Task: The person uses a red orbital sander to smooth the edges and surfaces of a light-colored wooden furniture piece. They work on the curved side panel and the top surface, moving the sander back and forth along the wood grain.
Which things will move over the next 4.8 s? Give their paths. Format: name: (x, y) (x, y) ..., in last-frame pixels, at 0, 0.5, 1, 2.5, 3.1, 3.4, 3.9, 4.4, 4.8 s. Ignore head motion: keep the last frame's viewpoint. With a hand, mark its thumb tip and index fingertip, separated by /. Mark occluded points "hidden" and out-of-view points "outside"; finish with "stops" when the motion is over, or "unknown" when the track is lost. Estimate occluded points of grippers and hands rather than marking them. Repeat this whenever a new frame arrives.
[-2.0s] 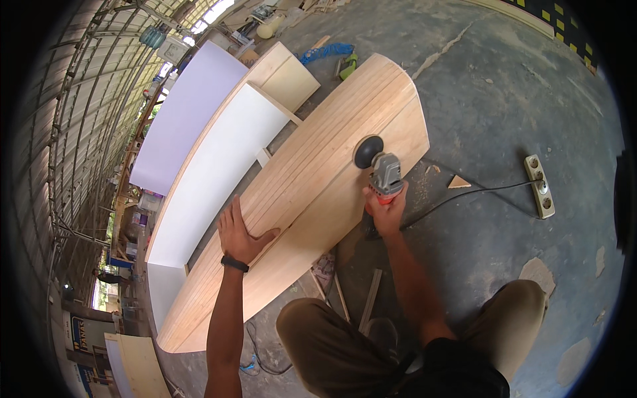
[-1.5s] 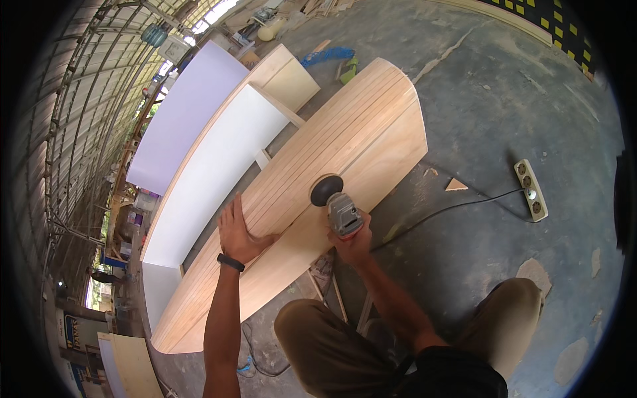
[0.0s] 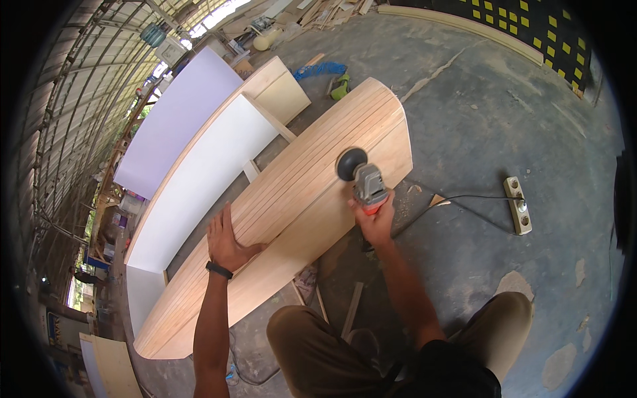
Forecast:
red and grey corded disc sander: (369, 191) (393, 164) (386, 166) (340, 210) (408, 142) (345, 210) (407, 150) (354, 198) (405, 143)
right hand: (348, 203)/(369, 189) (376, 174)/(393, 166) (370, 180)/(391, 166) (334, 224)/(354, 194) (394, 148)/(411, 142) (337, 227)/(356, 198) (393, 157)/(408, 150) (344, 217)/(366, 188) (392, 151)/(409, 146)

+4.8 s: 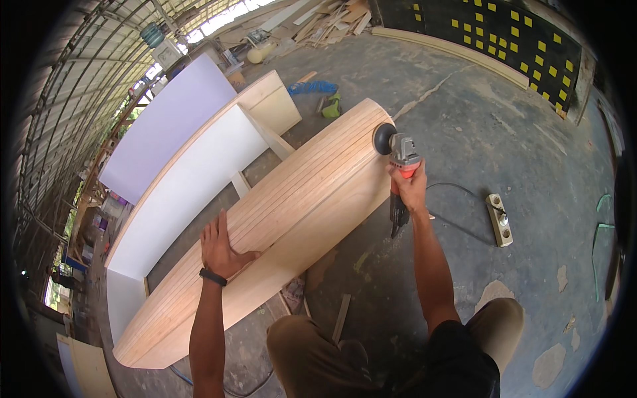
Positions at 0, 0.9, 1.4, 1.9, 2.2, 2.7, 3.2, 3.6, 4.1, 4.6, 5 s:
red and grey corded disc sander: (402, 159) (365, 189) (411, 147) (323, 215) (385, 167) (388, 160) (346, 188) (413, 139) (342, 201) (408, 145) (391, 154)
right hand: (390, 166)/(406, 162) (354, 206)/(377, 186) (397, 153)/(413, 148) (324, 234)/(343, 206) (373, 182)/(397, 169) (374, 175)/(396, 166) (339, 209)/(363, 187) (400, 148)/(418, 145) (336, 219)/(358, 197) (396, 158)/(416, 153) (378, 170)/(401, 161)

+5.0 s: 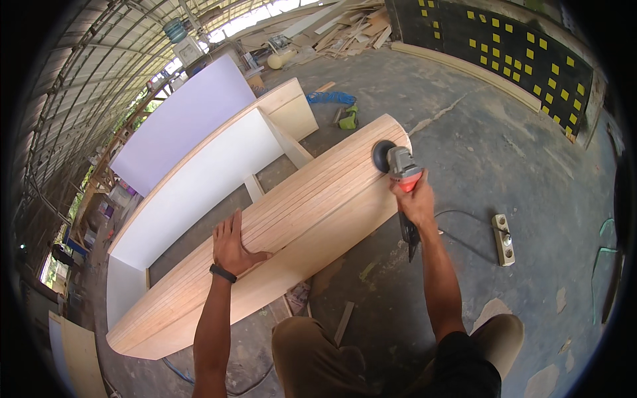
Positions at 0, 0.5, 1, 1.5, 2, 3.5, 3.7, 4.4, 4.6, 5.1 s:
red and grey corded disc sander: (403, 170) (344, 207) (364, 190) (392, 177) (336, 208) (412, 152) (405, 155) (403, 152) (413, 147) (384, 164)
right hand: (390, 185)/(412, 177) (340, 228)/(363, 207) (356, 211)/(381, 195) (380, 194)/(405, 183) (334, 232)/(356, 208) (401, 166)/(423, 157) (394, 170)/(418, 162) (393, 169)/(418, 158) (402, 161)/(425, 154) (374, 182)/(399, 169)

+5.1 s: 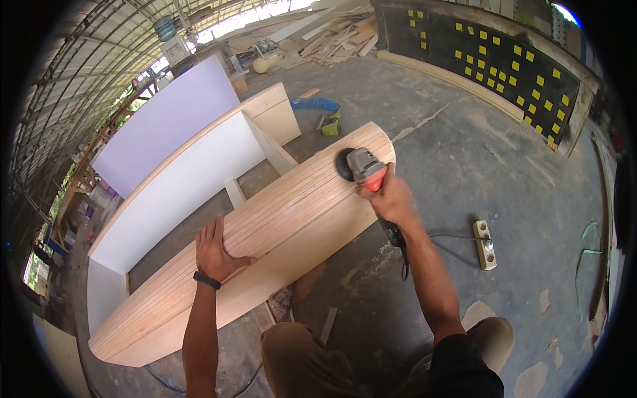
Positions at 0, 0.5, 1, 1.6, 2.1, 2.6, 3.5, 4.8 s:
red and grey corded disc sander: (368, 171) (375, 170) (405, 150) (362, 192) (323, 214) (397, 163) (388, 157) (313, 188)
left hand: (250, 263)/(219, 215) (253, 262)/(222, 215) (248, 264)/(222, 216) (217, 226)/(216, 237) (222, 227)/(222, 235) stops
right hand: (359, 189)/(383, 177) (364, 187)/(389, 177) (392, 166)/(414, 159) (358, 211)/(376, 183) (316, 234)/(338, 201) (385, 174)/(407, 162) (372, 172)/(398, 158) (306, 209)/(333, 186)

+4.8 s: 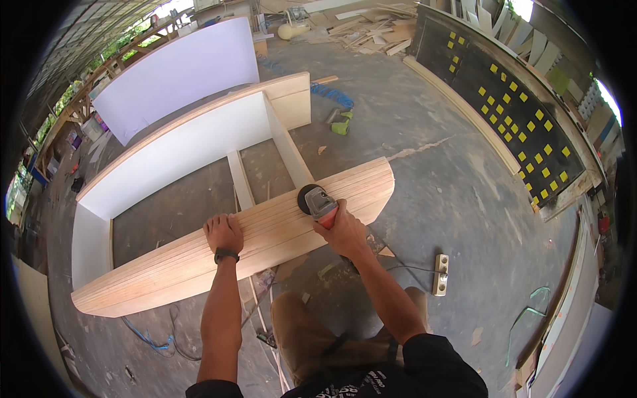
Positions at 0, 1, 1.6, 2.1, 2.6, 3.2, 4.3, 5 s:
red and grey corded disc sander: (321, 207) (316, 205) (402, 170) (302, 202) (392, 167) (307, 189) (310, 185) (388, 162)
right hand: (313, 224)/(338, 208) (312, 222)/(336, 206) (390, 175)/(413, 174) (296, 218)/(318, 204) (381, 172)/(401, 166) (301, 207)/(323, 191) (303, 201)/(327, 181) (378, 169)/(390, 164)

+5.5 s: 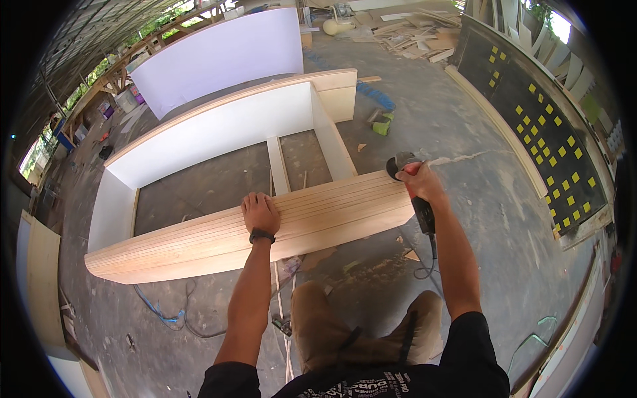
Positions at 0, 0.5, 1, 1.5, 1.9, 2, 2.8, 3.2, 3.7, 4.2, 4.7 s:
red and grey corded disc sander: (409, 167) (316, 186) (393, 174) (281, 193) (343, 178) (365, 174) (305, 193) (368, 180) (301, 200) (361, 186) (294, 205)
left hand: (267, 198)/(265, 198) (262, 195)/(257, 190) (260, 195)/(257, 189) (232, 197)/(229, 193) (222, 207)/(220, 209) (224, 207)/(222, 209) (222, 207)/(222, 207) (223, 206)/(222, 207) (221, 206)/(220, 207) stops
right hand: (398, 173)/(414, 170) (308, 202)/(331, 185) (381, 182)/(402, 176) (273, 208)/(294, 191) (334, 191)/(356, 180) (353, 186)/(375, 177) (296, 208)/(321, 190) (353, 193)/(383, 183) (292, 215)/(318, 199) (348, 198)/(378, 188) (289, 222)/(314, 207)

